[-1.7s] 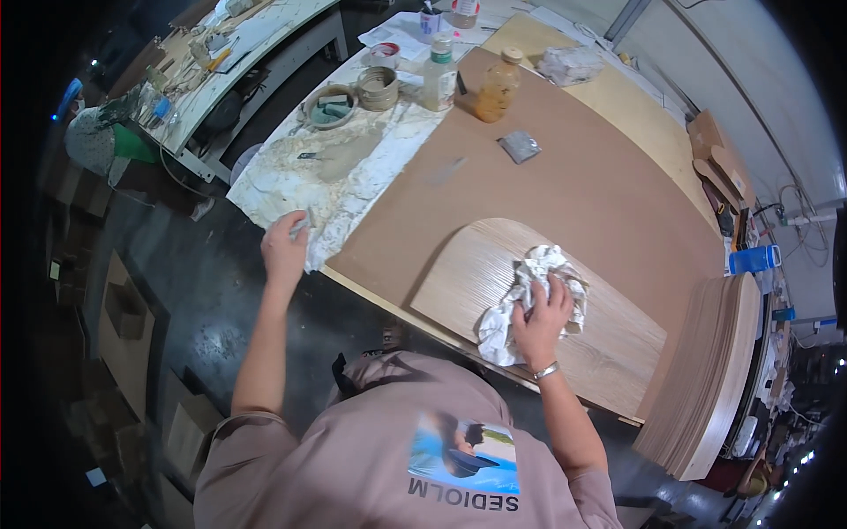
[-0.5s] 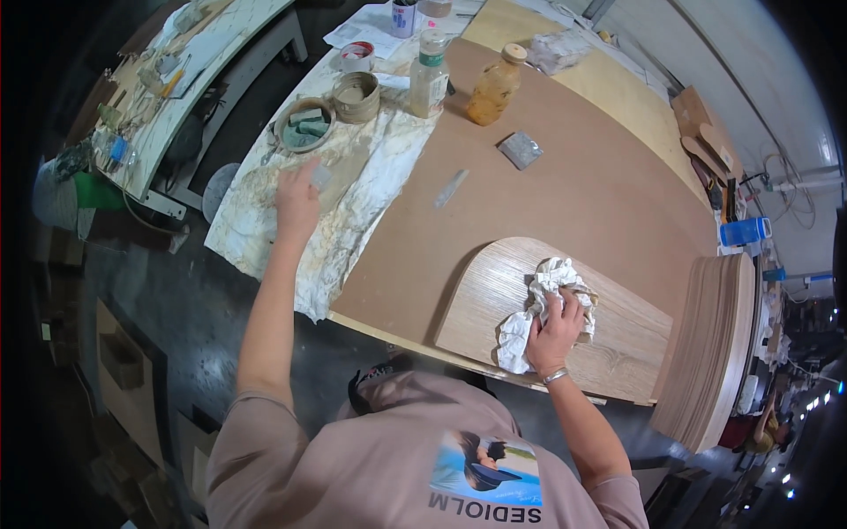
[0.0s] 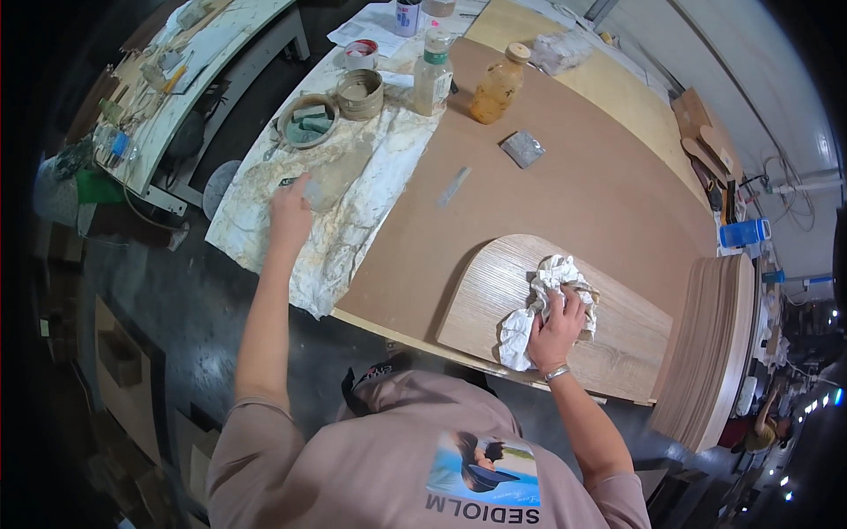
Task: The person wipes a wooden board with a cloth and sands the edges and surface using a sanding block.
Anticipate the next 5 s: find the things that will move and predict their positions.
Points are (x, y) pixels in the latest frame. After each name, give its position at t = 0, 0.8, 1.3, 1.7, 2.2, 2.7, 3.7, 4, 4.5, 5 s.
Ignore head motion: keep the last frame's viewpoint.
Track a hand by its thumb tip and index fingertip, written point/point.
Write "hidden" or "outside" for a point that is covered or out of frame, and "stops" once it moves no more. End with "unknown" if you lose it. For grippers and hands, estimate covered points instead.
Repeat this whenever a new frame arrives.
light gray sanding block: (312, 193) (311, 183) (312, 194) (306, 191) (346, 229) (416, 328) (458, 253) (446, 286) (491, 227) (572, 231)
left hand: (306, 199)/(310, 171) (309, 198)/(308, 170) (308, 201)/(305, 174) (297, 196)/(288, 172) (340, 232)/(348, 217) (413, 339)/(417, 318) (454, 268)/(456, 246) (443, 291)/(450, 269) (490, 235)/(500, 221) (567, 249)/(576, 231)
right hand: (543, 316)/(553, 293) (544, 316)/(554, 292) (545, 315)/(556, 293) (544, 313)/(554, 291) (544, 313)/(553, 291) (543, 313)/(552, 290) (541, 312)/(550, 290) (538, 314)/(550, 294) (532, 319)/(546, 294) (553, 307)/(583, 278)

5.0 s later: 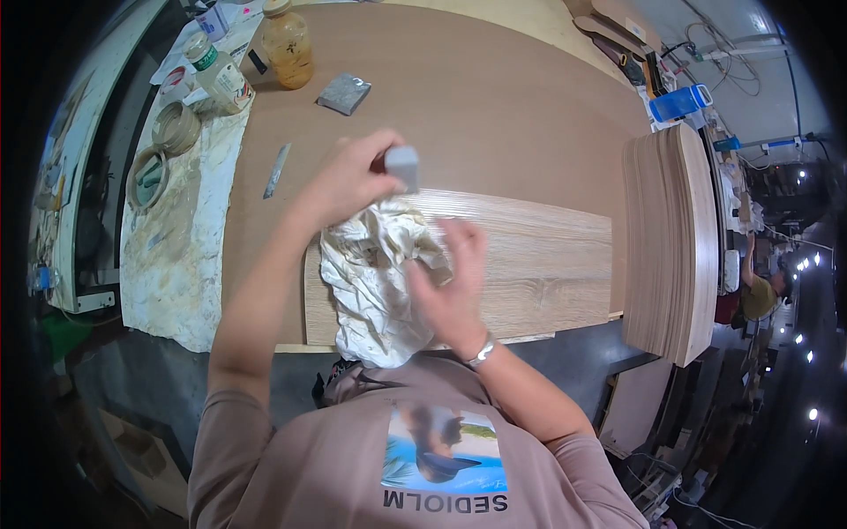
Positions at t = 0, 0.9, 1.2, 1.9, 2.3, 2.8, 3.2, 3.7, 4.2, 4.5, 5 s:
crumpled white cloth: (381, 278) (336, 239) (271, 301) (288, 270) (290, 315) (285, 307) (325, 301) (325, 305) (321, 301) (362, 255) (457, 216)
light gray sanding block: (402, 167) (491, 244) (491, 245) (489, 243) (490, 240) (443, 208) (346, 182) (465, 171) (537, 189) (595, 202) (612, 209)
left hand: (404, 191)/(411, 164) (309, 240)/(316, 208) (255, 288)/(252, 274) (296, 289)/(281, 266) (291, 331)/(279, 315) (294, 319)/(283, 304) (335, 315)/(327, 301) (335, 315)/(326, 304) (320, 316)/(315, 299) (363, 270)/(360, 249) (463, 237)/(482, 214)
right hand: (409, 268)/(429, 220) (474, 246)/(482, 246) (473, 244)/(480, 245) (470, 244)/(477, 244) (473, 240)/(480, 240) (423, 213)/(431, 206) (339, 199)/(357, 189) (444, 184)/(461, 188) (522, 194)/(537, 197) (584, 206)/(595, 210) (600, 213)/(606, 216)

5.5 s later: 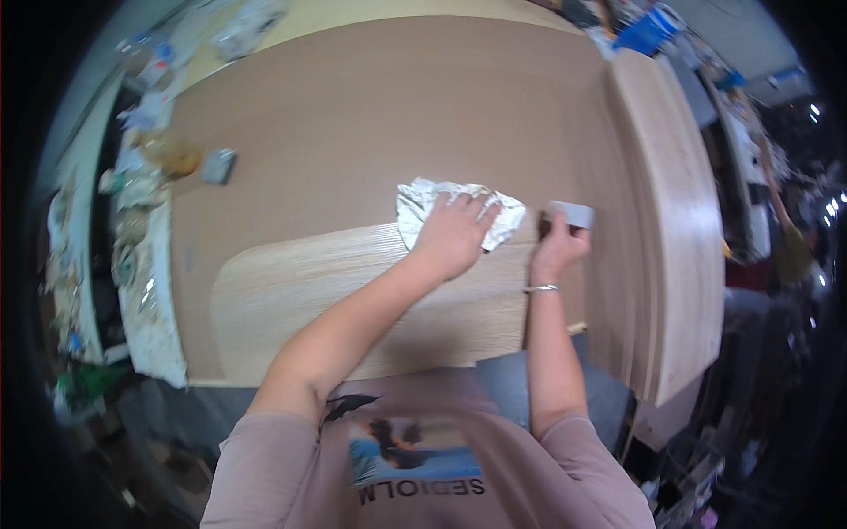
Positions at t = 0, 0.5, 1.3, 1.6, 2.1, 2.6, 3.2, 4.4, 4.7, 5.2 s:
crumpled white cloth: (457, 214) (210, 260) (311, 242) (310, 242) (312, 240) (467, 256) (532, 299) (498, 240) (409, 198) (288, 277)
light gray sanding block: (572, 216) (579, 215) (554, 223) (559, 211) (563, 326) (444, 356) (435, 349) (444, 350) (443, 347) (454, 341)
left hand: (469, 241)/(487, 204) (222, 261)/(223, 240) (338, 260)/(340, 240) (337, 257)/(339, 240) (336, 254)/(337, 237) (465, 283)/(494, 270) (533, 327)/(550, 325) (493, 257)/(528, 246) (410, 209)/(425, 185) (305, 269)/(300, 243)
right hand: (561, 208)/(566, 208) (569, 208)/(575, 206) (546, 232)/(548, 220) (543, 222)/(545, 207) (552, 335)/(554, 318) (442, 372)/(438, 351) (428, 372)/(423, 348) (438, 368)/(433, 345) (437, 367)/(433, 347) (449, 359)/(440, 339)

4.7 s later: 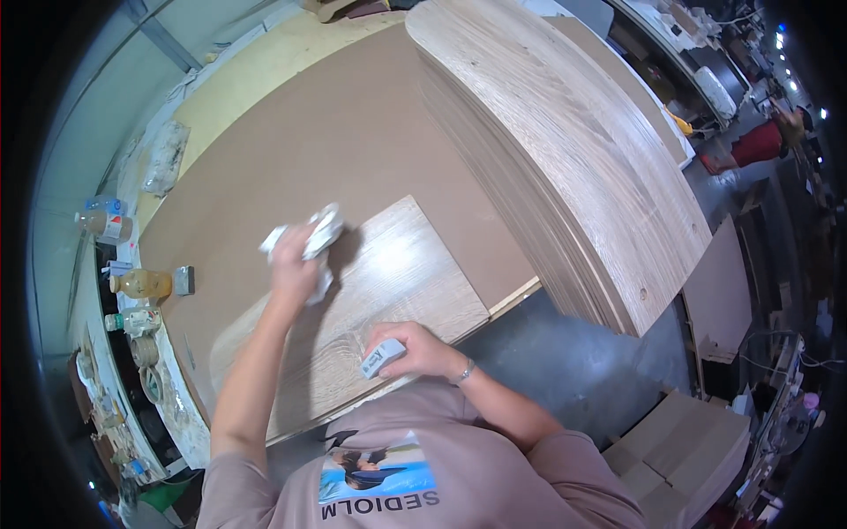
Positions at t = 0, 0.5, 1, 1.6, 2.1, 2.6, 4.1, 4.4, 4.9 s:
crumpled white cloth: (310, 243) (255, 345) (257, 319) (255, 322) (254, 324) (254, 323) (228, 333) (229, 330) (239, 386)
light gray sanding block: (383, 357) (391, 349) (384, 335) (509, 309) (530, 319) (515, 315) (336, 422) (275, 452) (351, 468)
left hand: (315, 252)/(317, 227) (263, 334)/(253, 315) (289, 309)/(267, 284) (285, 309)/(267, 285) (283, 313)/(264, 289) (281, 312)/(263, 287) (248, 319)/(238, 305) (250, 319)/(241, 305) (254, 394)/(248, 380)
right hand: (386, 377)/(371, 360) (392, 366)/(380, 351) (377, 349)/(378, 334) (499, 316)/(502, 289) (513, 320)/(523, 310) (501, 316)/(514, 307) (324, 419)/(331, 416) (273, 449)/(271, 444) (345, 467)/(350, 464)

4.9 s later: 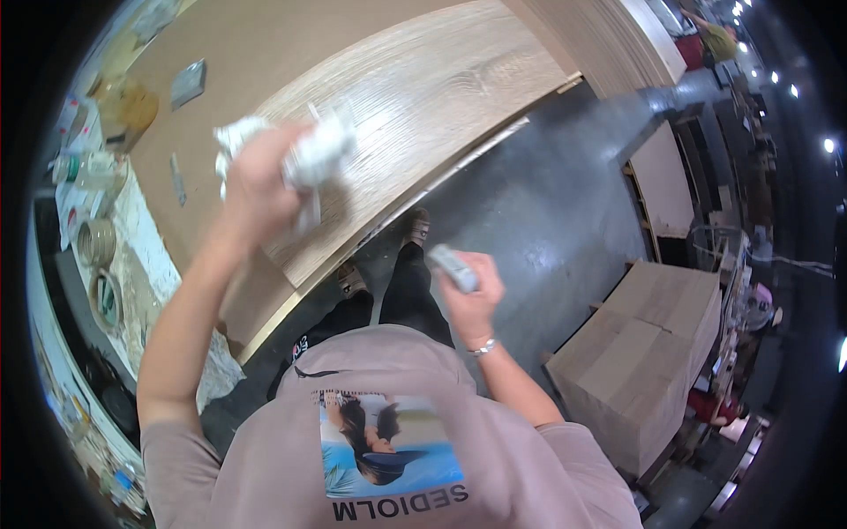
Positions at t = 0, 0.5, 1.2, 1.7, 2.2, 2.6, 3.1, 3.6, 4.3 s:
crumpled white cloth: (288, 156) (435, 124) (569, 94) (288, 324) (278, 335) (268, 275) (219, 256) (342, 97) (223, 305)
light gray sanding block: (453, 267) (561, 269) (620, 113) (495, 40) (499, 45) (499, 50) stops
left hand: (310, 170)/(317, 129) (459, 153)/(483, 132) (569, 98)/(574, 66) (284, 327)/(268, 319) (275, 336)/(255, 334) (265, 280)/(230, 277) (219, 254)/(186, 253) (365, 102)/(344, 69) (224, 288)/(192, 283)
right hand: (440, 274)/(454, 257) (552, 268)/(562, 265) (611, 112)/(614, 106) (487, 42)/(486, 35) (492, 49)/(490, 43) (491, 53)/(493, 46) (492, 57)/(493, 51) stops

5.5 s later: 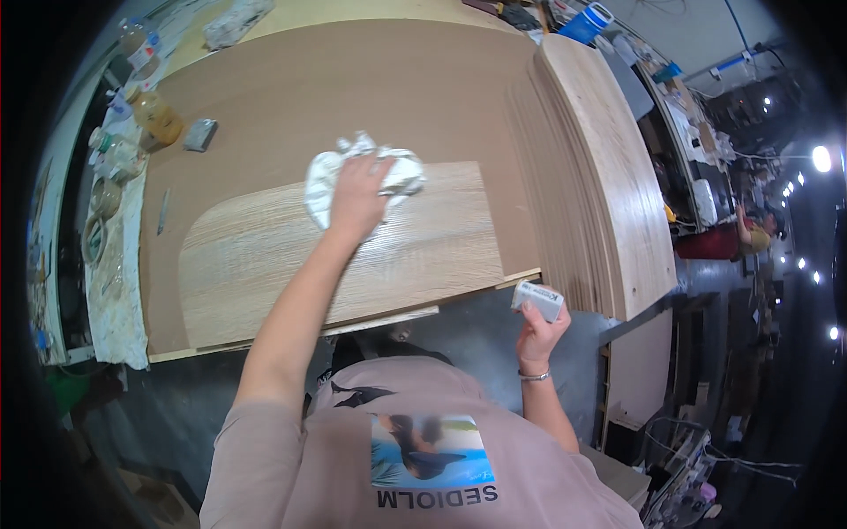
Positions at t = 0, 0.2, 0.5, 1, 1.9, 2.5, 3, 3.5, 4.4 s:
crumpled white cloth: (360, 183) (473, 216) (489, 307) (312, 322) (120, 369) (187, 388) (232, 351) (192, 318) (193, 336)
light gray sanding block: (537, 302) (551, 315) (565, 305) (348, 302) (84, 354) (153, 360) (230, 305) (307, 239) (386, 267)
wooden board with rounded corner: (344, 251) (344, 251) (344, 251) (344, 251) (315, 221) (301, 245) (264, 266) (281, 249) (273, 266)
left hand: (383, 194)/(393, 160) (479, 249)/(505, 229) (488, 307)/(494, 281) (343, 326)/(339, 290) (94, 368)/(88, 362) (158, 381)/(148, 373) (234, 321)/(211, 302) (192, 285)/(191, 285) (202, 319)/(204, 314)
right hand: (526, 301)/(536, 285) (541, 315)/(550, 302) (553, 303)/(559, 290) (361, 310)/(357, 281) (353, 213)/(363, 192) (324, 191)/(344, 182) (254, 303)/(227, 278) (313, 233)/(312, 224) (390, 271)/(399, 264)

